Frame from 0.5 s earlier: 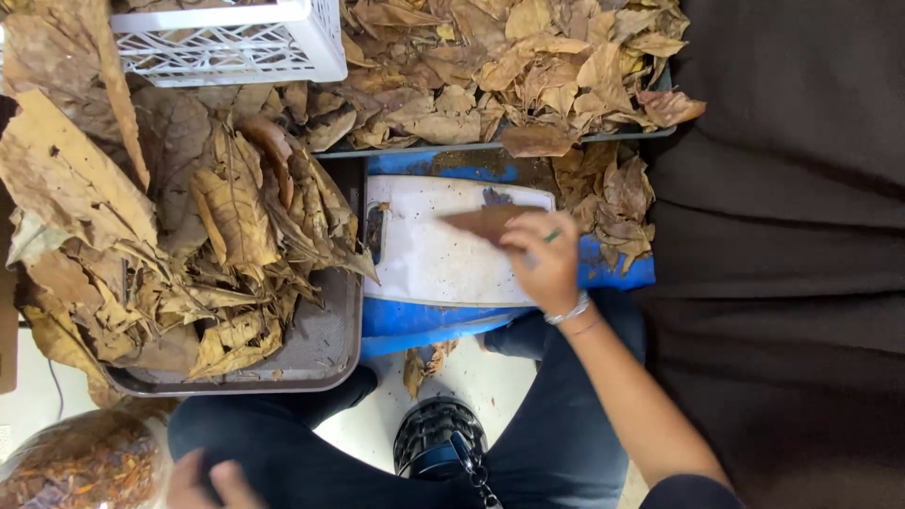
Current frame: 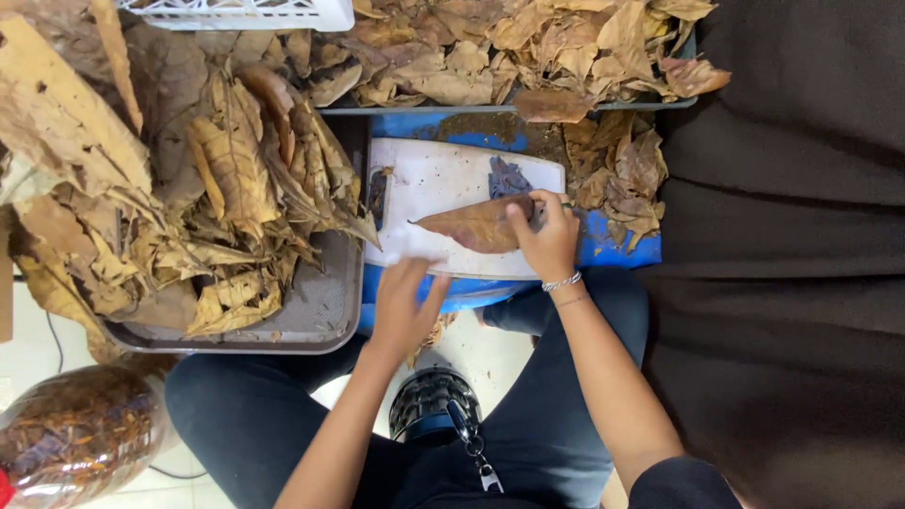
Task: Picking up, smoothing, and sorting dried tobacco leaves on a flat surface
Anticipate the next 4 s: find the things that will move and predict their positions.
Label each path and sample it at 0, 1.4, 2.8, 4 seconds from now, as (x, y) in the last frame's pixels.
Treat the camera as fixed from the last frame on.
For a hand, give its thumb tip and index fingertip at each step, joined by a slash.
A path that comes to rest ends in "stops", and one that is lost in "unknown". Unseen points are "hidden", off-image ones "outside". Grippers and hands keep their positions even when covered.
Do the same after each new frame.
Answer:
left hand: (448, 275)/(442, 262) (474, 217)/(468, 212) (452, 239)/(454, 214) (455, 243)/(456, 222)
right hand: (509, 210)/(530, 198) (497, 228)/(506, 218) (496, 200)/(487, 180) (495, 204)/(488, 185)

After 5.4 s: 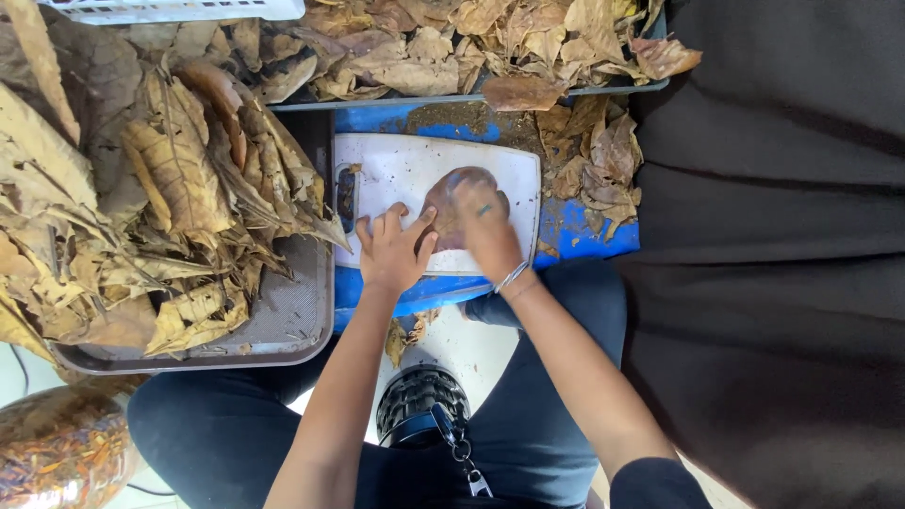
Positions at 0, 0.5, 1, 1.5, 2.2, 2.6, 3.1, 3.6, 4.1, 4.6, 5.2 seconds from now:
small blue-gray cloth: (460, 187) (447, 204) (474, 188) (485, 168) (460, 200) (499, 173) (458, 196) hidden hidden hidden (523, 143)
right hand: (469, 210)/(458, 187) (455, 230)/(441, 211) (473, 212)/(464, 192) (485, 191)/(479, 170) (467, 226)/(458, 191) (494, 173)/(505, 159) (457, 196)/(466, 202) (435, 229)/(445, 219) (458, 230)/(470, 222) (484, 206)/(496, 204) (522, 140)/(527, 142)

